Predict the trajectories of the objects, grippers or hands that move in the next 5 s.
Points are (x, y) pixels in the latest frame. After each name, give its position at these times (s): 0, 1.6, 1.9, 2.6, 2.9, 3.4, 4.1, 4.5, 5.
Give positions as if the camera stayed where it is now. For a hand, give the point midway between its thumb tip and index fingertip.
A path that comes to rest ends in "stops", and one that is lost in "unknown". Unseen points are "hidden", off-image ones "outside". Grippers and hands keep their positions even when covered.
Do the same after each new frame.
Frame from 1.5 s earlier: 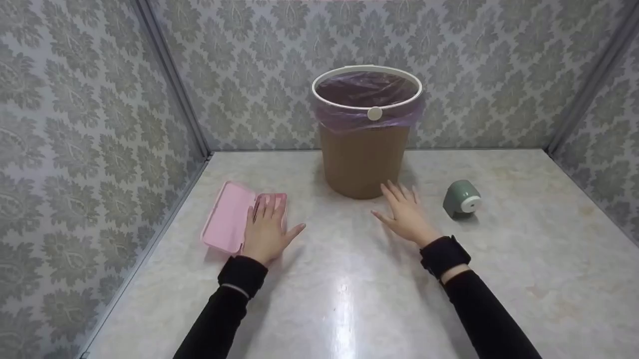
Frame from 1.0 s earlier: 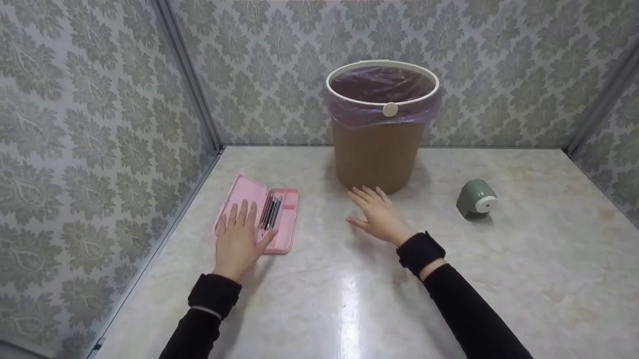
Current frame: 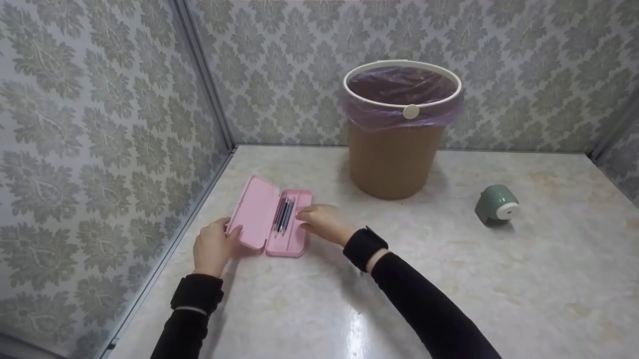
blue pencil: hidden hidden hidden hidden hidden hidden hidden (344, 213) (376, 215)
right hand: (295, 222) (280, 225) (277, 226) (280, 228) (279, 226) (277, 224) (302, 211) (340, 205) (374, 202)

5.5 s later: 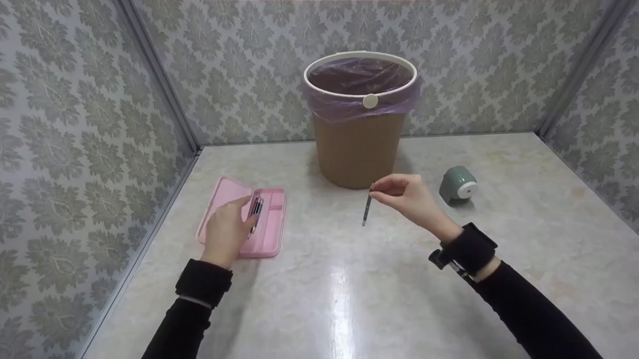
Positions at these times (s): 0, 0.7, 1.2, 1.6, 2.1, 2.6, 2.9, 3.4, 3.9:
blue pencil: (367, 205) (389, 207) (390, 209) (391, 209) (390, 208) (384, 221) (382, 226) (382, 225) (384, 231)
left hand: (249, 204) (356, 224) (382, 225) (384, 227) (379, 226) (361, 231) (358, 231) (359, 226) (362, 231)
right hand: (366, 192) (390, 193) (389, 195) (390, 195) (393, 197) (394, 212) (393, 224) (395, 225) (396, 231)

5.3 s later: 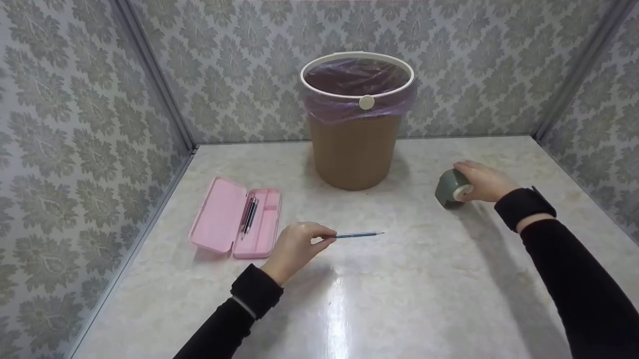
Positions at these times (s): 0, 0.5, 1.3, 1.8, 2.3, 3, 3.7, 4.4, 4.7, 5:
blue pencil: (352, 235) (352, 234) (350, 237) (353, 240) (355, 239) (359, 236) (359, 235) (366, 240) stops
green hand-crank pencil sharpener: (452, 188) (451, 189) (442, 207) (417, 228) (405, 236) (410, 234) (409, 232) (405, 240) stops
left hand: (330, 236) (329, 234) (329, 238) (332, 240) (333, 239) (337, 237) (338, 236) (343, 239) stops
right hand: (451, 180) (446, 181) (437, 200) (409, 215) (393, 222) (402, 219) (403, 227) (398, 238) stops

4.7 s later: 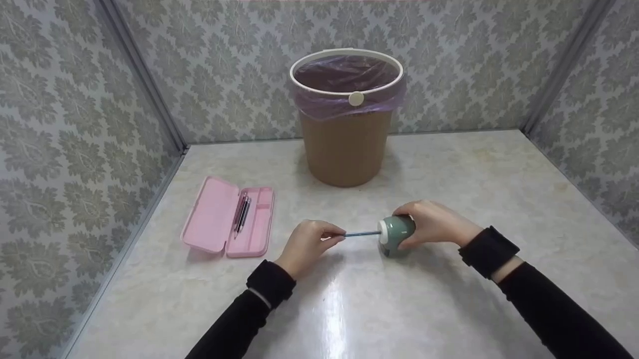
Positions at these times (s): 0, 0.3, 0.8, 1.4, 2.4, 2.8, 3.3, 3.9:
blue pencil: (360, 234) (361, 234) (364, 234) (365, 233) (372, 232) (372, 231) (371, 231) (378, 230)
left hand: (340, 234) (340, 234) (341, 234) (343, 234) (353, 232) (354, 231) (357, 231) (381, 231)

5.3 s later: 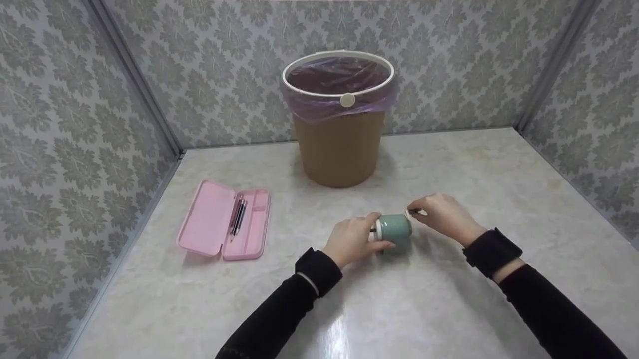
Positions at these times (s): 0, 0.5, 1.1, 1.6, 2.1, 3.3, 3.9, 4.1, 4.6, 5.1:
right hand: (405, 213) (405, 212) (405, 220) (409, 230) (405, 235) (413, 247) (415, 245) (415, 244) (413, 248) (411, 249)

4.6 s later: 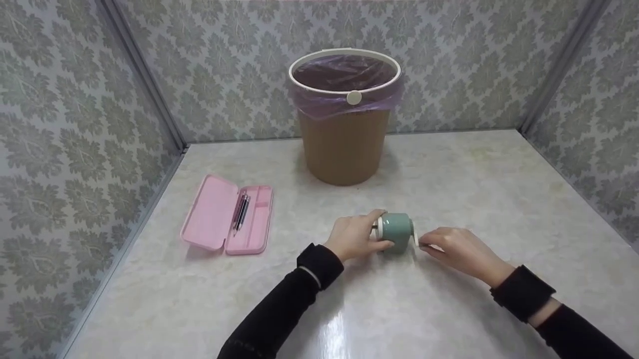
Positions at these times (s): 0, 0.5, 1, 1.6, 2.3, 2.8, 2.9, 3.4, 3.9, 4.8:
right hand: (415, 246) (414, 248) (416, 245) (417, 232) (414, 216) (412, 210) (411, 209) (408, 208) (406, 219) (409, 237)

